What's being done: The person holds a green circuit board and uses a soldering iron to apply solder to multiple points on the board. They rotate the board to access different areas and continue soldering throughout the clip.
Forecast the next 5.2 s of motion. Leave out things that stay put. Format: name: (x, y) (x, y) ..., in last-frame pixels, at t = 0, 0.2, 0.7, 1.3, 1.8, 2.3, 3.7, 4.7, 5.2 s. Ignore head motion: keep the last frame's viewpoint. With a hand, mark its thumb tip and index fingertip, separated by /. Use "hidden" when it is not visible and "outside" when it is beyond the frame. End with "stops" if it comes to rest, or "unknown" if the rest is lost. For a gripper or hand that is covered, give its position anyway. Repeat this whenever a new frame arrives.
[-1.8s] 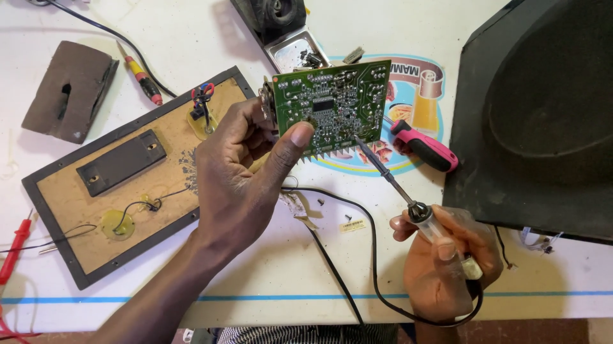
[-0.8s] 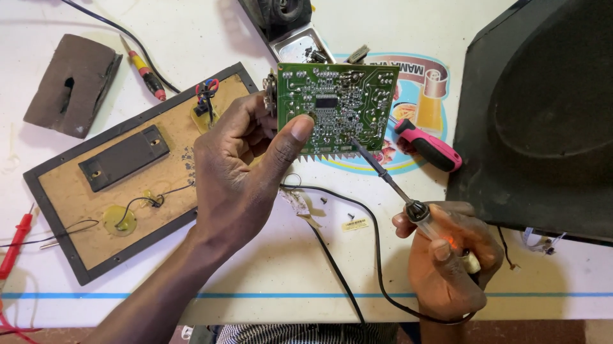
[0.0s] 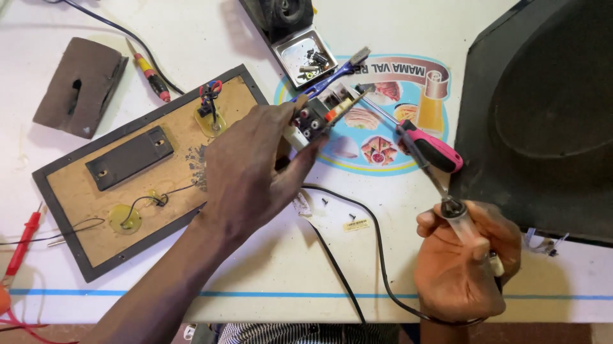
green circuit board: (328, 112) (332, 112) (348, 109) (340, 107) (341, 109) (339, 108) (349, 104) (354, 98) (362, 102)
corded soldering iron with clear handle: (452, 207) (446, 204) (456, 93) (456, 152) (392, 196) (383, 198) (410, 239) (412, 215) (408, 216)
left hand: (324, 140)/(302, 97) (324, 146)/(300, 105) (324, 142)/(298, 136) (308, 128)/(304, 86) (309, 128)/(302, 86) (313, 137)/(306, 85) (316, 178)/(246, 112) (323, 140)/(294, 69) (327, 148)/(295, 74)
right hand: (478, 246)/(470, 213) (478, 242)/(470, 211) (433, 155)/(456, 102) (470, 206)/(472, 159) (414, 230)/(410, 195) (404, 230)/(400, 196) (430, 277)/(434, 236) (427, 254)/(436, 221) (424, 253)/(431, 220)

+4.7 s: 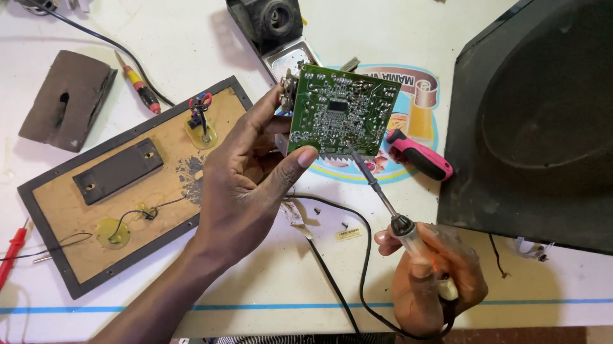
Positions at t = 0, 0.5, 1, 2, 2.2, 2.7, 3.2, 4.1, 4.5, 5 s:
corded soldering iron with clear handle: (402, 226) (398, 226) (397, 226) (389, 224) (390, 228) (450, 220) (394, 223) (389, 223) (385, 223) (390, 230)
left hand: (311, 153)/(281, 83) (315, 161)/(282, 89) (315, 161)/(280, 89) (315, 161)/(277, 87) (316, 163)/(273, 92) (312, 155)/(289, 105) (304, 149)/(274, 80) (306, 154)/(274, 84) (304, 154)/(271, 83) (310, 163)/(260, 91)
right hand: (417, 265)/(426, 231) (414, 263)/(422, 230) (414, 261)/(422, 229) (392, 256)/(405, 235) (394, 261)/(407, 239) (472, 258)/(474, 226) (410, 266)/(417, 231) (397, 260)/(410, 233) (387, 255)/(402, 233) (391, 263)/(405, 243)

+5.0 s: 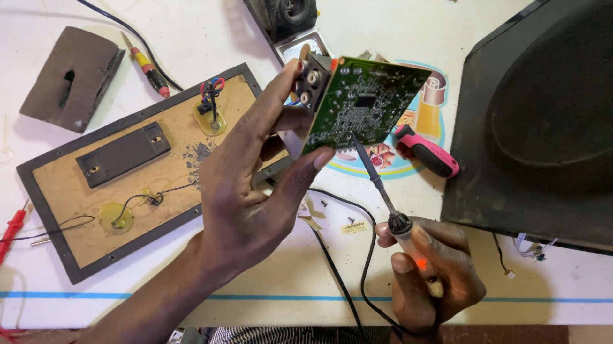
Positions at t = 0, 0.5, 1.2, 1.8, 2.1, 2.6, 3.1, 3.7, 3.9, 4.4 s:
green circuit board: (360, 102) (337, 90) (349, 92) (358, 101) (359, 100) (358, 98) (363, 96) (395, 120) (392, 133) (336, 110)
corded soldering iron with clear handle: (399, 224) (442, 208) (410, 219) (402, 220) (402, 221) (397, 220) (400, 223) (421, 275) (429, 282) (473, 235)
left hand: (327, 151)/(283, 75) (316, 143)/(310, 88) (315, 128)/(285, 57) (321, 141)/(292, 68) (323, 143)/(290, 69) (321, 142)/(288, 67) (325, 145)/(286, 69) (338, 180)/(286, 148) (322, 176)/(276, 162) (292, 138)/(321, 106)
right hand: (400, 256)/(415, 237) (458, 249)/(464, 218) (419, 263)/(430, 232) (412, 262)/(424, 231) (413, 261)/(424, 229) (400, 257)/(415, 232) (401, 259)/(416, 235) (421, 303)/(444, 292) (451, 294)/(410, 279) (490, 280)/(506, 248)

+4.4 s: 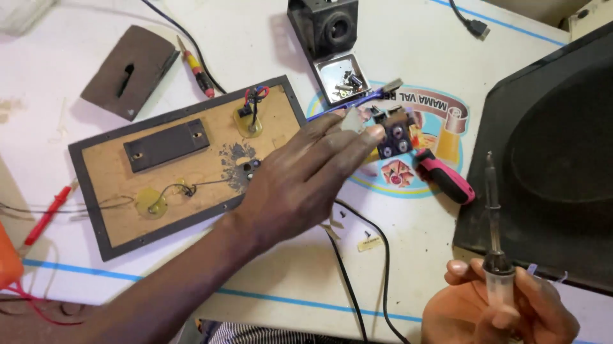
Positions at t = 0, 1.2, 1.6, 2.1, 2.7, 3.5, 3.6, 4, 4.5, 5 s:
green circuit board: (383, 134) (409, 127) (405, 128) (407, 128) (495, 148) (400, 125) (406, 124) (413, 128) (407, 126) (403, 122)
corded soldering iron with clear handle: (498, 264) (424, 248) (423, 244) (426, 241) (488, 299) (442, 244) (439, 247) (431, 249) (423, 249) (416, 248)
left hand: (336, 154)/(372, 130) (372, 170)/(344, 86) (373, 167)/(345, 87) (373, 167)/(347, 89) (383, 175)/(379, 120) (367, 162)/(340, 81) (368, 163)/(342, 79) (374, 170)/(346, 81) (371, 170)/(340, 81) (370, 168)/(337, 82)
right hand: (515, 309)/(530, 280) (433, 286)/(447, 264) (426, 281)/(438, 256) (428, 277)/(442, 254) outside/(537, 315) (458, 292)/(465, 255) (455, 295)/(461, 258) (446, 293)/(453, 260) (431, 292)/(445, 265) (410, 281)/(434, 267)

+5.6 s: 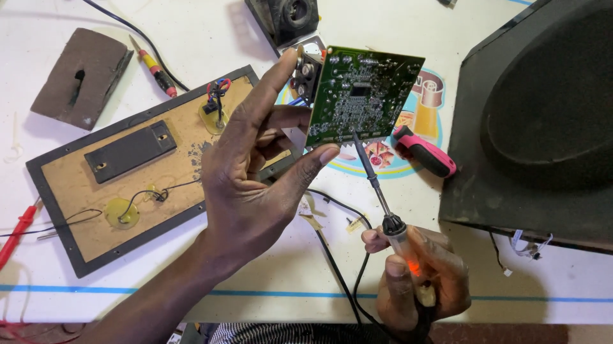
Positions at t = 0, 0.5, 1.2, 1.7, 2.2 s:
green circuit board: (360, 97) (505, 71) (361, 97) (377, 96) (372, 96)
corded soldering iron with clear handle: (393, 225) (456, 284) (438, 214) (409, 230) (416, 232)
left hand: (336, 147)/(277, 69) (374, 174)/(310, 98) (334, 138)/(302, 59) (339, 139)/(303, 56) (335, 137)/(306, 61)
right hand: (393, 259)/(413, 240) (451, 318)/(479, 301) (446, 263)/(460, 230) (416, 270)/(437, 249) (428, 277)/(443, 245)

